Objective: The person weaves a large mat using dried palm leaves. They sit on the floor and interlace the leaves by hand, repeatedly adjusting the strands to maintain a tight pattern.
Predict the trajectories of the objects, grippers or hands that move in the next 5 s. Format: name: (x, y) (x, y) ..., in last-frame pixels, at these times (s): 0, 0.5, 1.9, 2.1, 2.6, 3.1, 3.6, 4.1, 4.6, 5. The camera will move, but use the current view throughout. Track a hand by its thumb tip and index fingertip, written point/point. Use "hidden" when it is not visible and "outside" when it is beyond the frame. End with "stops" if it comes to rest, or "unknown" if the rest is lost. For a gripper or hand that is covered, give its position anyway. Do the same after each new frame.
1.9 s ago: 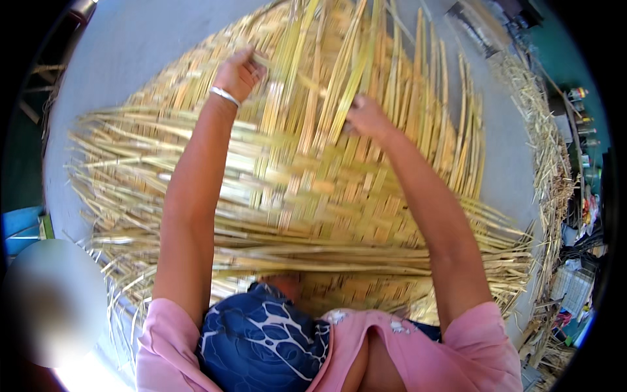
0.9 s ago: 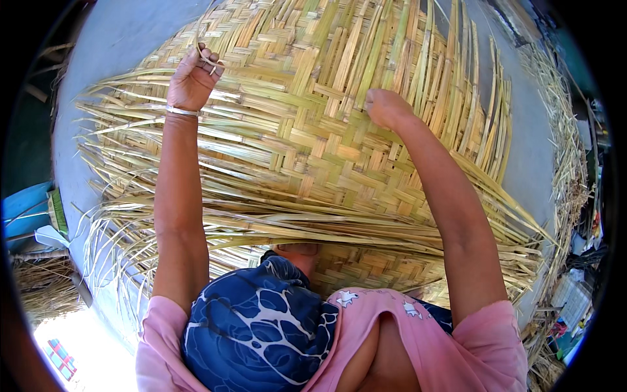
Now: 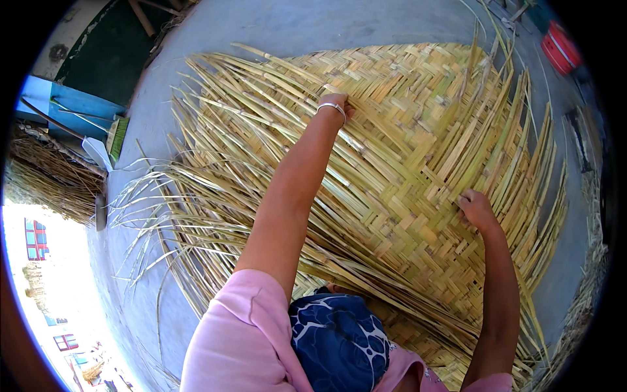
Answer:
long yellow-green palm strip: (338, 96) (347, 121) (454, 204) (475, 224) hidden hidden hidden hidden hidden hidden
thin pale palm strip: hidden hidden hidden hidden (501, 234) (473, 136) (470, 140) (489, 144) (504, 145) (497, 212)
left hand: (344, 95)/(345, 98) (313, 70)/(316, 75) (424, 189)/(433, 175) (456, 209)/(467, 203) (470, 219)/(464, 208) (468, 193)/(464, 190) (472, 185)/(473, 183) (490, 197)/(486, 200) (488, 221)/(489, 215) (480, 223)/(482, 213)
right hand: (460, 197)/(461, 204) (462, 195)/(465, 206) (485, 237)/(482, 235) (501, 264)/(494, 257) (535, 211)/(536, 197) (504, 218)/(505, 218) (511, 206)/(509, 209) (507, 205)/(503, 202) (536, 191)/(527, 189) (532, 197)/(526, 198)

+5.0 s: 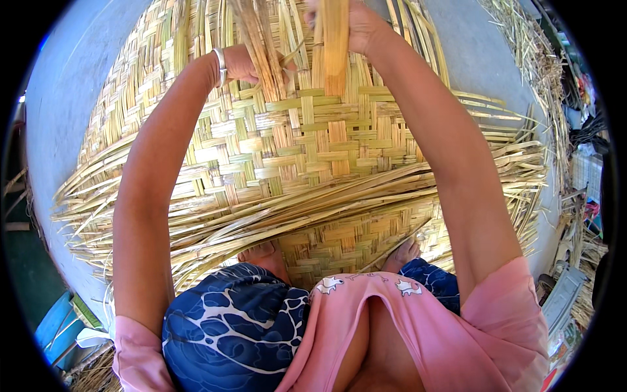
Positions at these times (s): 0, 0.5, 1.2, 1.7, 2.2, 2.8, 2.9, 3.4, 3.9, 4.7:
thin pale palm strip: (296, 51) (362, 76) (389, 76) (456, 81) (473, 94) hidden hidden hidden hidden hidden
wide tan dried palm leaf: hidden hidden hidden hidden hidden hidden hidden (493, 226) (465, 253) (471, 249)
left hand: (282, 81)/(292, 67) (261, 66)/(253, 56) (295, 108)/(294, 85) (294, 107)/(293, 83) (291, 109)/(290, 84) (295, 161)/(291, 140) (308, 181)/(305, 166) (305, 185)/(304, 175) (352, 197)/(358, 183) (424, 305)/(422, 289)
right hand: outside/(315, 7) (381, 73)/(380, 70) (367, 78)/(370, 79) unknown

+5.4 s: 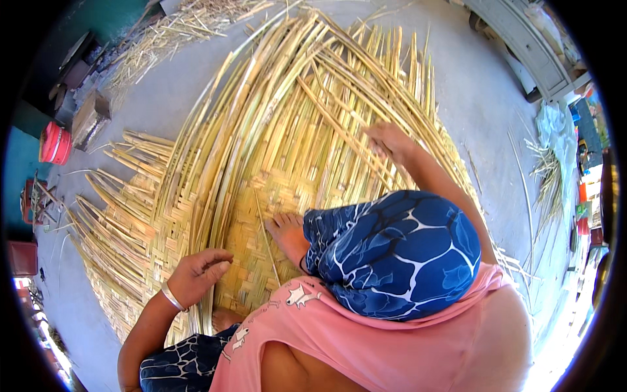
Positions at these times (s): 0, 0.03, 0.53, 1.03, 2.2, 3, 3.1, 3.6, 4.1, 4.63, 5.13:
wide tan dried palm leaf: (364, 127) (367, 128) (385, 54) (76, 190) (58, 294) hidden hidden (100, 265) (125, 249) (129, 241) (140, 231)
left hand: (226, 267)/(228, 258) (227, 266)/(229, 257) (219, 256)/(222, 234) (201, 187)/(227, 163) (76, 343)/(81, 345) unknown
right hand: (365, 128)/(369, 138) (366, 128)/(370, 139) outside unknown

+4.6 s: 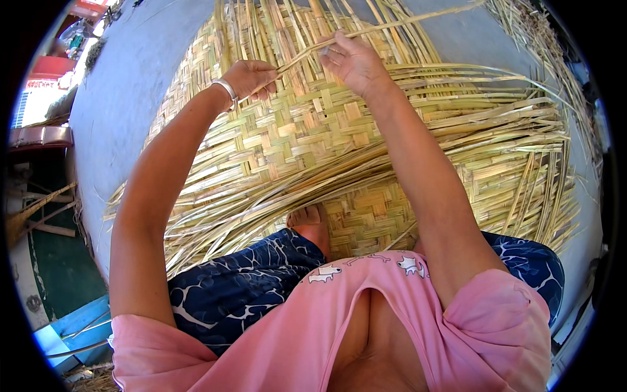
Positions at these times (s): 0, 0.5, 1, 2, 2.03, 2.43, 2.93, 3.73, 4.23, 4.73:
wide tan dried palm leaf: (302, 56) (323, 63) (338, 67) (352, 58) (352, 58) (347, 45) (346, 44) (358, 33) (342, 43) (352, 40)
left hand: (277, 73)/(277, 79) (293, 77)/(290, 80) (295, 86)/(295, 81) (334, 68)/(327, 64) (335, 67)/(327, 63) (328, 48)/(322, 64) (333, 43)/(331, 57) (354, 51)/(345, 49) (335, 66)/(320, 61) (329, 71)/(326, 73)
right hand: (338, 35)/(332, 37) (345, 50)/(345, 51) (353, 55)/(351, 56) (360, 50)/(354, 52) (360, 50)/(354, 53) (357, 41)/(351, 41) (353, 33)/(353, 40) (365, 15)/(362, 18) (339, 35)/(341, 42) (365, 9)/(366, 11)

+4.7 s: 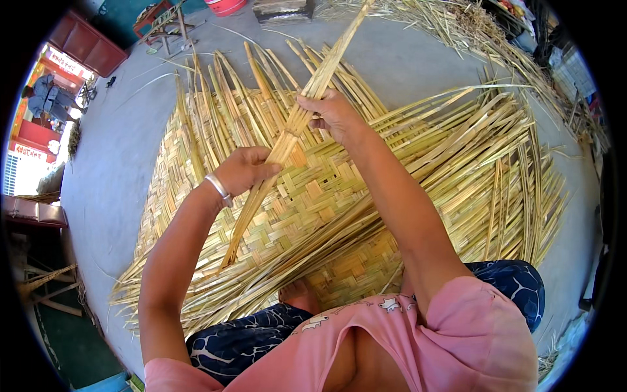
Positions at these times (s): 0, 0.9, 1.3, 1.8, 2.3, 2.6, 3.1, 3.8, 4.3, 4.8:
wide tan dried palm leaf: (292, 132) (304, 129) (271, 152) (264, 135) (274, 149) (288, 147) (292, 143) (303, 152) (293, 170) (294, 194)
left hand: (278, 167)/(278, 167) (250, 200)/(246, 197) (268, 169)/(263, 166) (244, 164)/(237, 162) (258, 174)/(255, 171) (252, 175)/(247, 172) (254, 178)/(241, 175) (254, 189)/(245, 184) (259, 205)/(246, 200) (256, 228)/(253, 223)
right hand: (297, 99)/(300, 98) (365, 60)/(356, 58) (273, 139)/(266, 144) (281, 111)/(271, 113) (283, 133)/(279, 133) (309, 124)/(306, 123) (310, 125)/(308, 121) (332, 123)/(331, 124) (336, 129)/(331, 134) (324, 166)/(321, 171)

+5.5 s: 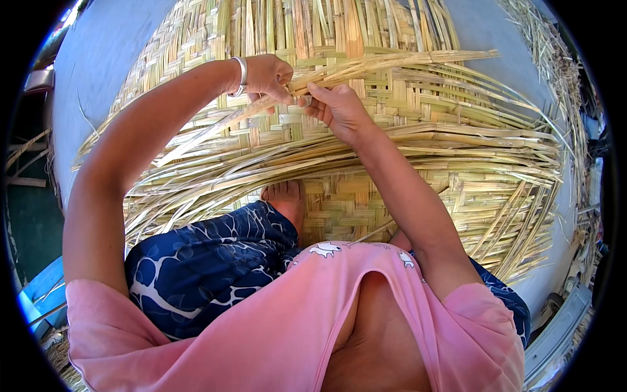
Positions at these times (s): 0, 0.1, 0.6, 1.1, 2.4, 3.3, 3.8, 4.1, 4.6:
wide tan dried palm leaf: (306, 82) (308, 80) (311, 70) (307, 59) (325, 66) hidden hidden hidden hidden
left hand: (290, 102)/(279, 91) (289, 98)/(278, 87) (286, 86)/(278, 82) (262, 81)/(255, 79) (244, 104)/(261, 85) (224, 39)/(221, 38) (223, 37)/(215, 39) (225, 34)/(222, 33) (220, 16)/(227, 21)
right hand: (312, 84)/(305, 85) (311, 82)/(303, 85) (330, 66)/(325, 71) (362, 48)/(362, 53) (406, 19)/(401, 25) outside (288, 15)/(292, 21) (287, 12)/(287, 15) (263, 2)/(271, 5)

